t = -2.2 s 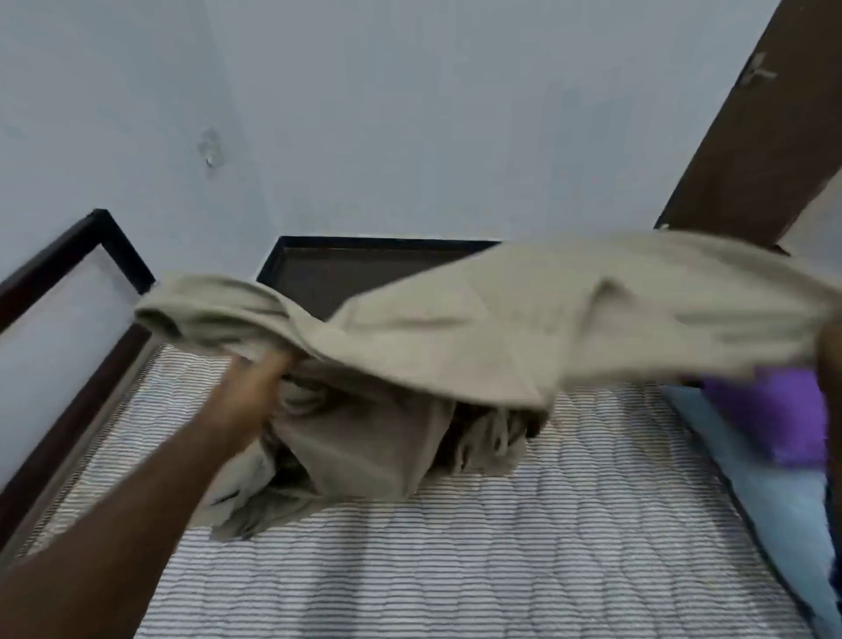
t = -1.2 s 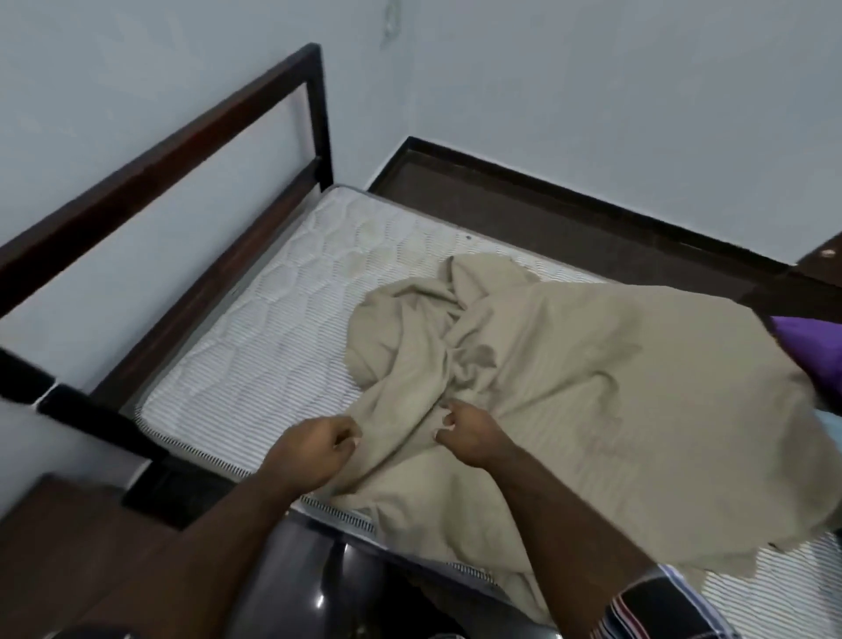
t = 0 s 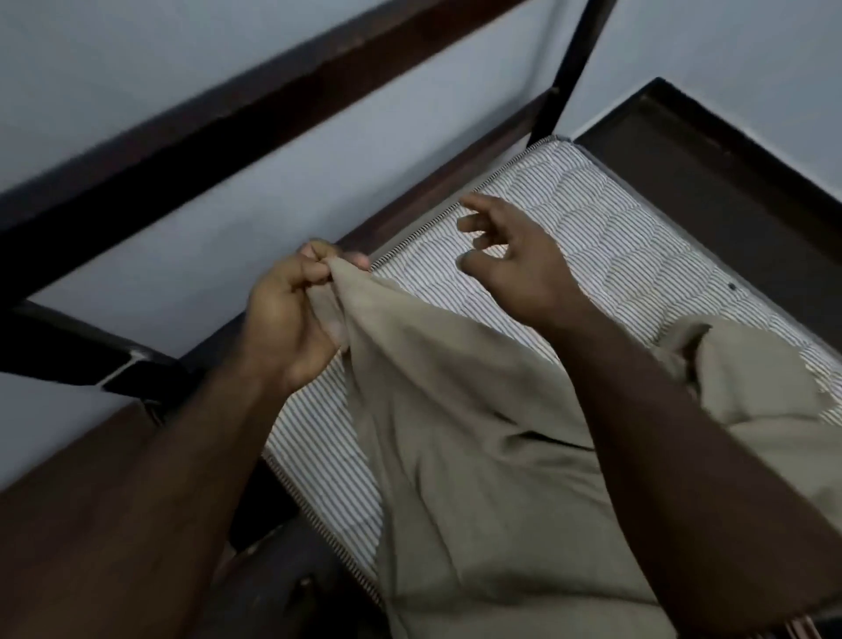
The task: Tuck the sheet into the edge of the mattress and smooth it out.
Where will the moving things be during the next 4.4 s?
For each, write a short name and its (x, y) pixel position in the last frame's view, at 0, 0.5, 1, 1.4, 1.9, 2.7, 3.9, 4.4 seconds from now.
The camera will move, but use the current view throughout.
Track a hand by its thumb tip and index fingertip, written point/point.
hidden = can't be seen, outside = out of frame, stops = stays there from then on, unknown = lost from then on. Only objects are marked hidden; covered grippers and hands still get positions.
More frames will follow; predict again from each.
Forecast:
beige bed sheet: (513, 487) outside outside outside outside outside outside outside
left hand: (336, 276)/(333, 274) (210, 379)/(232, 356) (92, 450)/(114, 435) (483, 498)/(417, 209) (97, 498)/(125, 528) unknown
right hand: (460, 262)/(461, 202) (355, 317)/(338, 316) (628, 248)/(598, 224) unknown

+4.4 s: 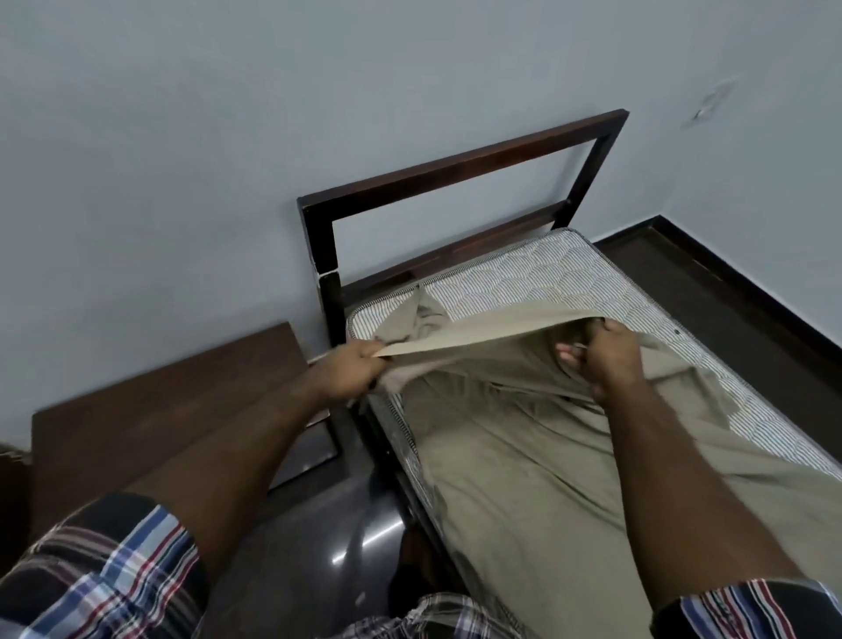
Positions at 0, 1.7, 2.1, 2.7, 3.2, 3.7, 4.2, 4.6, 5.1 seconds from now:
beige bed sheet: (553, 461) (408, 363) (412, 366) (418, 370) (432, 369) (430, 382) stops
right hand: (594, 325)/(581, 322) (389, 303)/(395, 292) unknown

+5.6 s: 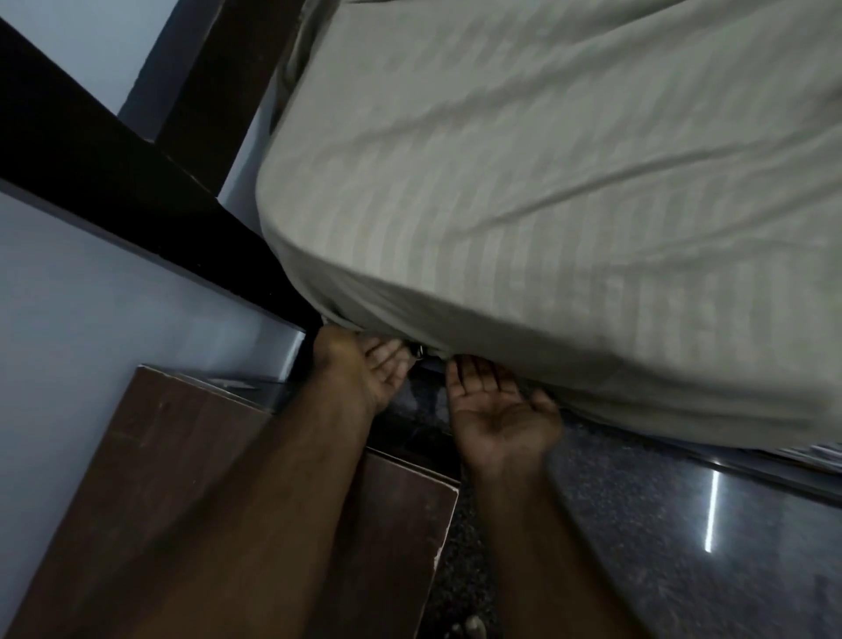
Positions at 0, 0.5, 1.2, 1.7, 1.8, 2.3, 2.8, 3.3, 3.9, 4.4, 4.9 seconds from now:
beige bed sheet: (566, 204) (571, 212) (562, 213) outside outside outside hidden hidden hidden hidden hidden
left hand: (351, 331)/(393, 334) (373, 291)/(411, 287) (344, 297)/(363, 284) (768, 427)/(778, 437) outside outside unknown
right hand: (524, 378)/(485, 348) (540, 383)/(504, 353) (546, 373)/(513, 342) (785, 474)/(768, 452) outside outside unknown

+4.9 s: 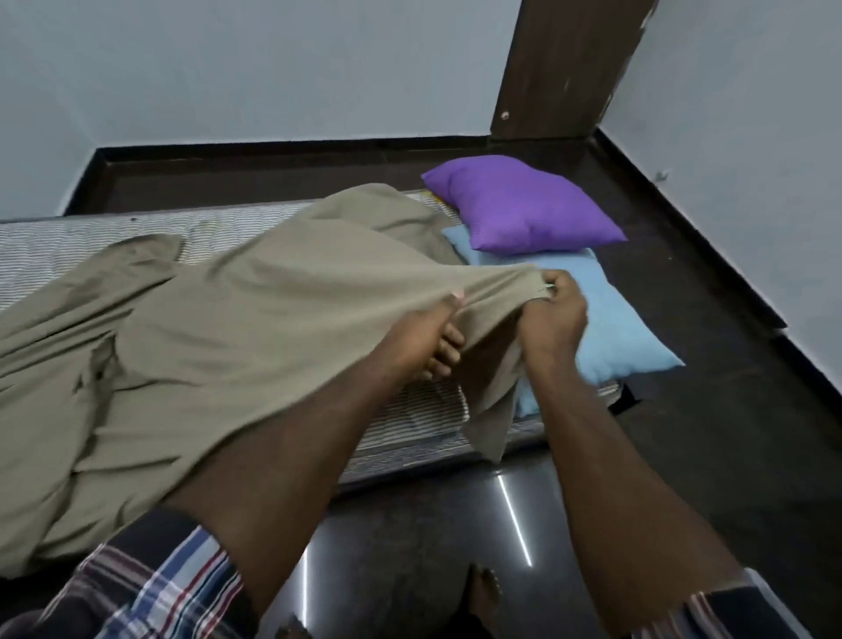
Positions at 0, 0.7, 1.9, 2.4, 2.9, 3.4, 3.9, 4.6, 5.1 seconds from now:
beige bed sheet: (250, 343) (356, 301) (549, 347) (567, 341) (615, 337) (624, 358) (555, 328) (318, 358) (318, 358)
purple dotted pillow: (520, 207) (520, 207) (520, 207) (520, 207) (520, 207) (520, 207) (520, 207) (514, 211) (498, 196)
left hand: (462, 292)/(464, 343) (455, 298)/(478, 293) (644, 430)/(645, 423) (690, 408)/(698, 408) (721, 408)/(716, 397) (743, 442)/(737, 444) (703, 371)/(667, 378) (543, 223)/(510, 222) (499, 180)/(491, 180)
right hand: (532, 287)/(528, 279) (516, 317)/(504, 341) (687, 262)/(686, 255) (734, 289)/(728, 272) (722, 302)/(703, 312) (746, 302)/(766, 292) (712, 320)/(700, 316) (581, 190)/(589, 199) (539, 178)/(542, 168)

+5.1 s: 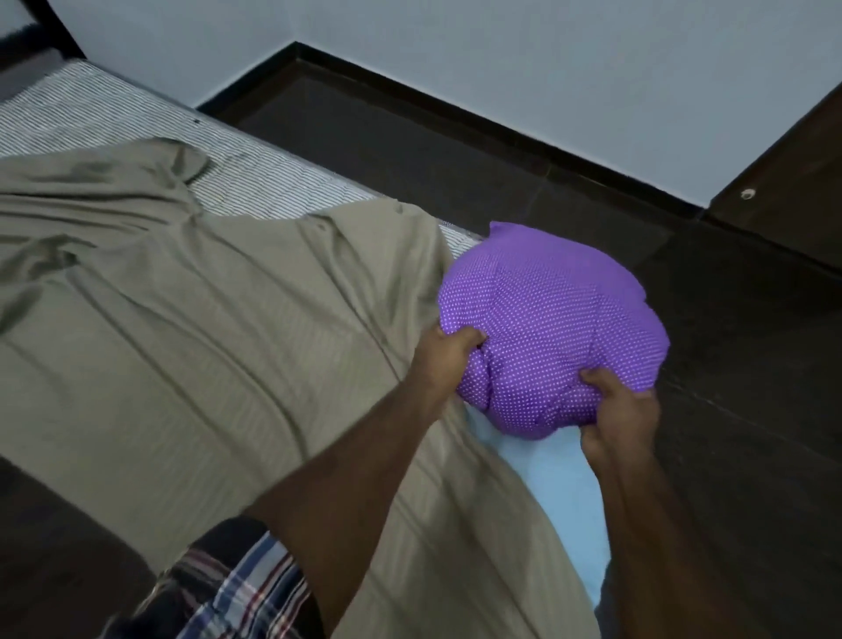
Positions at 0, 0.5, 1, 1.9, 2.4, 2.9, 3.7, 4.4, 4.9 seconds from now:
beige bed sheet: (250, 356) (250, 356) (277, 498) (327, 583) outside outside (262, 577) outside outside
purple dotted pillow: (550, 329) (311, 250) (269, 330) stops
light blue pillow: (559, 487) (559, 487) (552, 432) (806, 512) (775, 427) (413, 218) (392, 334) stops
left hand: (486, 336)/(485, 325) (283, 350)/(283, 352) (490, 556)/(484, 482) outside outside/(647, 567) (397, 397)/(410, 371) outside/(391, 589) outside outside
right hand: (578, 371)/(607, 354) (390, 329)/(418, 287) (586, 537)/(591, 563) outside outside/(840, 586) (381, 463)/(386, 405) (468, 556)/(517, 512) outside outside

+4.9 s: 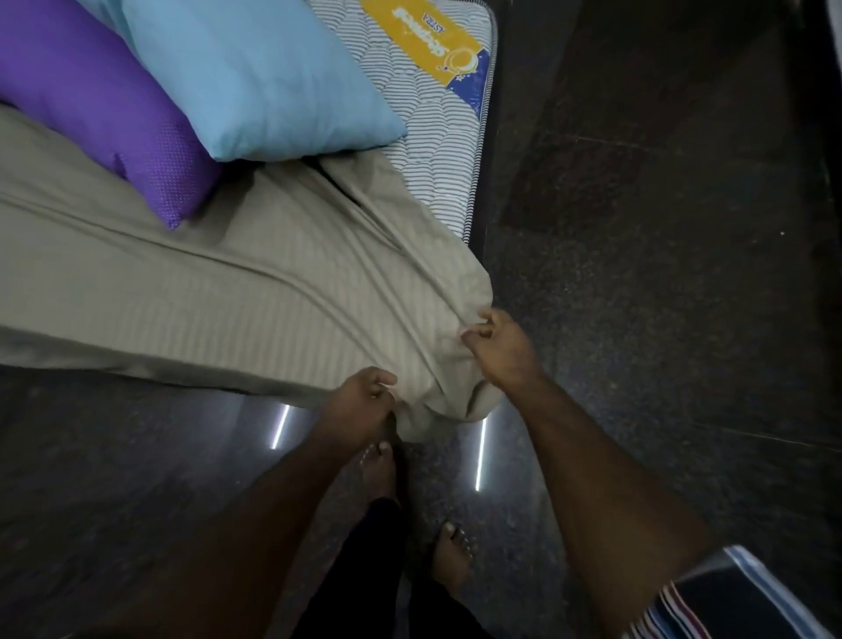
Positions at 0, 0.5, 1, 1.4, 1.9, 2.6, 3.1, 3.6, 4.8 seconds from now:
beige bed sheet: (276, 296) (269, 232) (314, 164) (363, 116) (365, 123) (368, 189) (345, 225) (340, 277) (358, 259)
left hand: (389, 393)/(396, 386) (375, 244)/(376, 236) (374, 180)/(385, 169) (433, 127)/(430, 143) (445, 111)/(442, 123) (433, 274)/(431, 270) (405, 336)/(396, 344) (386, 401)/(383, 392) (433, 371)/(434, 359)
right hand: (458, 335)/(475, 317) (402, 226)/(423, 218) (402, 164)/(395, 179) (428, 106)/(420, 107) (419, 122)/(410, 123) (489, 224)/(493, 224) (472, 301)/(476, 306) (435, 423)/(440, 418) (427, 416)/(428, 404)

